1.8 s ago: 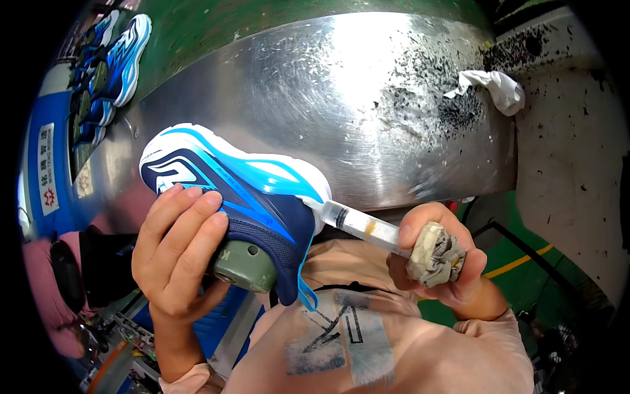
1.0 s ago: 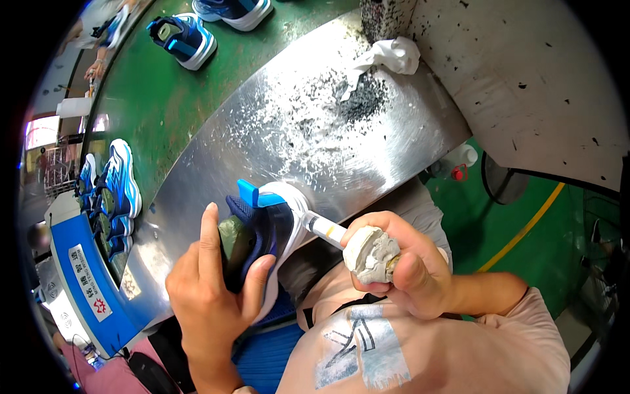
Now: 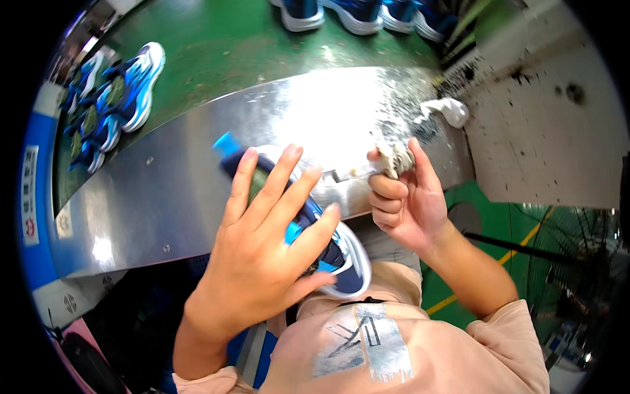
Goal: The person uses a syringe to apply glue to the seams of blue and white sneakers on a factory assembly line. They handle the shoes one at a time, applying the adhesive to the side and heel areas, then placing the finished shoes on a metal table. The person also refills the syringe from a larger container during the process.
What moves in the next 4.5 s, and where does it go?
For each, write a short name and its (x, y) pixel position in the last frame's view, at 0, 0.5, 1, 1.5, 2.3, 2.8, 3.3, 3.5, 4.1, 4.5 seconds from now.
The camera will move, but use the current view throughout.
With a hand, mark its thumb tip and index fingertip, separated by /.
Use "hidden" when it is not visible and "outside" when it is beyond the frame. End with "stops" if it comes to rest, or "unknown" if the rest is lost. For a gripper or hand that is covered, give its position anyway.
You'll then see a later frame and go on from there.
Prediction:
glue syringe with taped grip: (366, 168) (276, 204) (399, 230) (442, 236) (423, 220) (468, 159) (399, 146) (402, 147) (406, 136) (395, 157)
blue and white sneaker: (300, 225) (270, 241) (282, 251) (287, 236) (308, 177) (261, 91) (256, 13) (262, 12) stops
blue and white sneaker: (136, 87) (136, 87) (136, 87) (136, 87) (136, 87) (136, 87) (136, 87) (136, 87) (149, 105) (242, 149)
left hand: (323, 276)/(326, 220) (280, 277)/(280, 277) (284, 283)/(266, 291) (273, 272)/(240, 254) (271, 205)/(250, 135) (221, 95)/(214, 65) (246, 11)/outside (221, 10)/(213, 11) (121, 113)/(114, 100) (255, 292)/(217, 206)
right hand: (412, 140)/(375, 155) (307, 116)/(298, 197) (501, 220)/(401, 233) (517, 236)/(432, 236) (459, 280)/(416, 224) (480, 234)/(460, 162) (379, 189)/(388, 151) (383, 189)/(393, 152) (382, 180)/(393, 148) (384, 192)/(389, 158)

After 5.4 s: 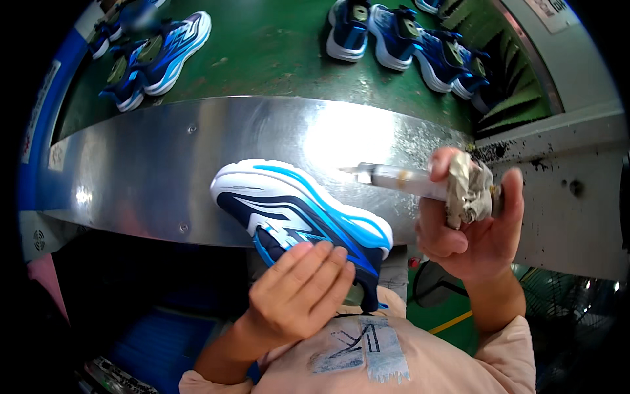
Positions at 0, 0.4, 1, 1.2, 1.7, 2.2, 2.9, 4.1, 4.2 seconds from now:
glue syringe with taped grip: (428, 184) (269, 155) (289, 167) (347, 198) (402, 260) (429, 259) (438, 245) (428, 234) (424, 225)
blue and white sneaker: (300, 219) (311, 223) (310, 225) (302, 221) (303, 221) (333, 220) (397, 206) (391, 221) (374, 229)
left hand: (332, 280)/(343, 269) (350, 294)/(355, 281) (347, 296)/(352, 281) (342, 293)/(350, 282) (330, 283)/(338, 273) (331, 272)/(340, 255) (356, 240)/(371, 181) (394, 260)/(424, 219) (382, 271)/(410, 226)
right hand: (519, 153)/(422, 167) (311, 59)/(259, 146) (342, 85)/(304, 159) (440, 182)/(348, 198) (478, 278)/(398, 259) (492, 262)/(421, 258) (476, 258)/(421, 245) (456, 230)/(436, 227) (453, 221)/(432, 219)

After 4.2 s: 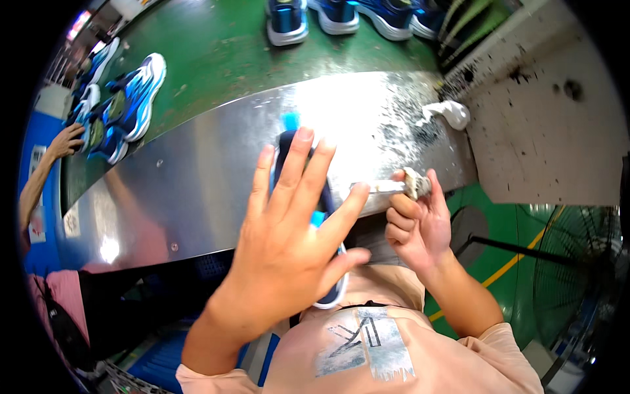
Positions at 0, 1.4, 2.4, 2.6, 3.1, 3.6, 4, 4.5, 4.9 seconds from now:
glue syringe with taped grip: (394, 186) (424, 237) (406, 229) (410, 229) (406, 165) (419, 163) (419, 181) (397, 181) (379, 179)
blue and white sneaker: (310, 207) (280, 248) (307, 208) (307, 209) (292, 224) (271, 214) (272, 210) (273, 206) (258, 186)
left hand: (341, 250)/(353, 192) (269, 276)/(249, 277) (278, 239)/(254, 175) (276, 239)/(253, 176) (272, 265)/(241, 236) (261, 253)/(215, 227) unknown
right hand: (430, 171)/(397, 177) (497, 230)/(421, 239) (435, 280)/(401, 234) (450, 278)/(406, 231) (398, 239)/(396, 167) (418, 188)/(418, 157) (494, 177)/(412, 185) (460, 184)/(383, 185) (442, 217)/(371, 186)

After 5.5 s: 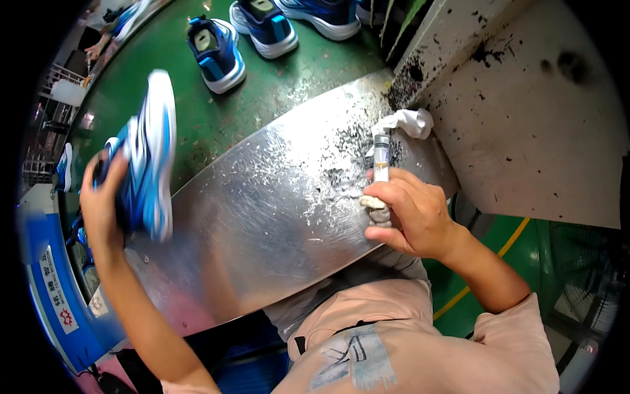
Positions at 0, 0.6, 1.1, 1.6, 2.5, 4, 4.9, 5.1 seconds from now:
glue syringe with taped grip: (380, 177) (387, 176) (380, 183) (365, 149) (421, 165) (365, 213) (173, 312) (181, 312)
blue and white sneaker: (143, 163) (188, 76) stops
blue and white sneaker: (110, 193) (110, 193) (128, 186) (171, 234) (261, 228) (254, 288) (272, 292) (272, 291)
left hand: (125, 164)/(112, 156) (139, 139)/(109, 133) (125, 196)/(111, 208) (213, 245)/(174, 261) (239, 264)/(223, 212) (287, 327)/(284, 312) (307, 344)/(303, 329) (305, 344)/(303, 330)
right hand: (366, 238)/(367, 193) (372, 223)/(379, 186) (377, 212)/(374, 182) (352, 179)/(356, 143) (449, 156)/(411, 163) (390, 223)/(365, 195) (115, 288)/(177, 296) (122, 317)/(191, 295)

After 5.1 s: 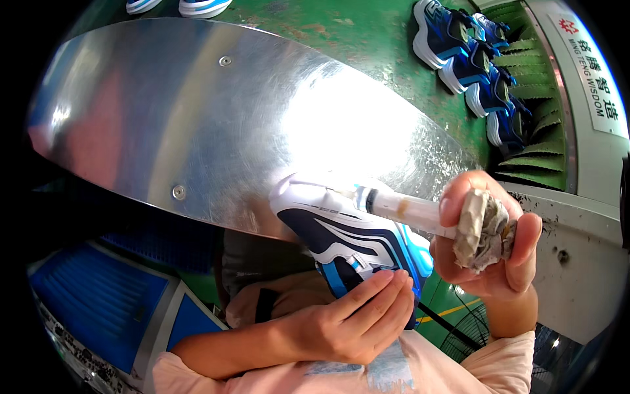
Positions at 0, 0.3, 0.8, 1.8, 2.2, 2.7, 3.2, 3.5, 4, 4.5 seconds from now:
glue syringe with taped grip: (433, 217) (459, 255) (455, 289) (454, 275) (462, 277) (470, 284) (455, 302) (448, 244) (448, 243) (464, 282)
blue and white sneaker: (352, 241) (352, 233) (369, 238) (419, 242) (428, 238) (435, 257) (434, 264) (420, 257) (354, 248) (356, 258)
left hand: (394, 313)/(398, 299) (385, 312)/(394, 300) (377, 301)/(391, 291) (411, 282)/(421, 235) (418, 255)/(448, 205) (448, 238)/(453, 206) (464, 227)/(451, 206) (409, 290)/(443, 261) (361, 285)/(376, 289) (337, 298)/(349, 303)
right hand: (556, 204)/(430, 204) (538, 272)/(448, 248) (508, 308)/(443, 285) (484, 289)/(440, 275) (481, 292)/(443, 273) (486, 309)/(450, 276) (465, 327)/(449, 296) (469, 243)/(461, 241) (522, 217)/(436, 238) (519, 295)/(454, 279)

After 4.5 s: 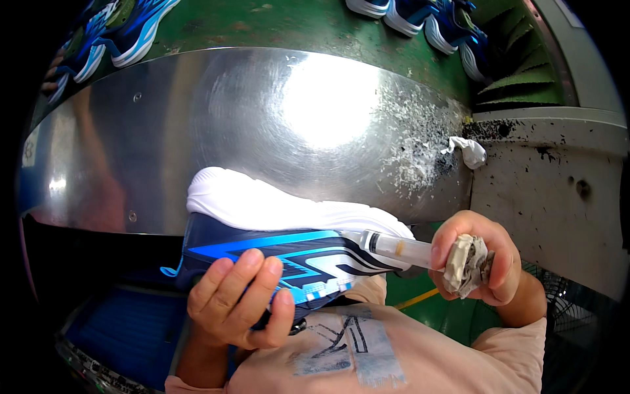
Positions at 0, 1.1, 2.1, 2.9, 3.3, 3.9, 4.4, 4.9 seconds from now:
glue syringe with taped grip: (423, 254) (460, 262) (437, 254) (317, 103) (297, 111) (438, 175) (433, 169) (436, 164)
blue and white sneaker: (290, 241) (343, 215) (366, 168) (329, 222) (327, 227) outside outside outside
blue and white sneaker: (138, 30) (138, 30) (138, 30) (138, 30) (138, 30) (138, 30) outside (156, 14)
left hand: (281, 288)/(284, 293) (286, 251)/(294, 219) (307, 186)/(317, 101) (361, 271)/(372, 273) (357, 275)/(364, 277) outside (171, 10)/outside (142, 32)/(140, 12)
right hand: (515, 267)/(418, 249) (502, 296)/(447, 264) (452, 319)/(444, 262) (301, 152)/(308, 91) (293, 166)/(288, 99) (408, 198)/(431, 172) (406, 199)/(430, 171) (410, 189)/(432, 164)

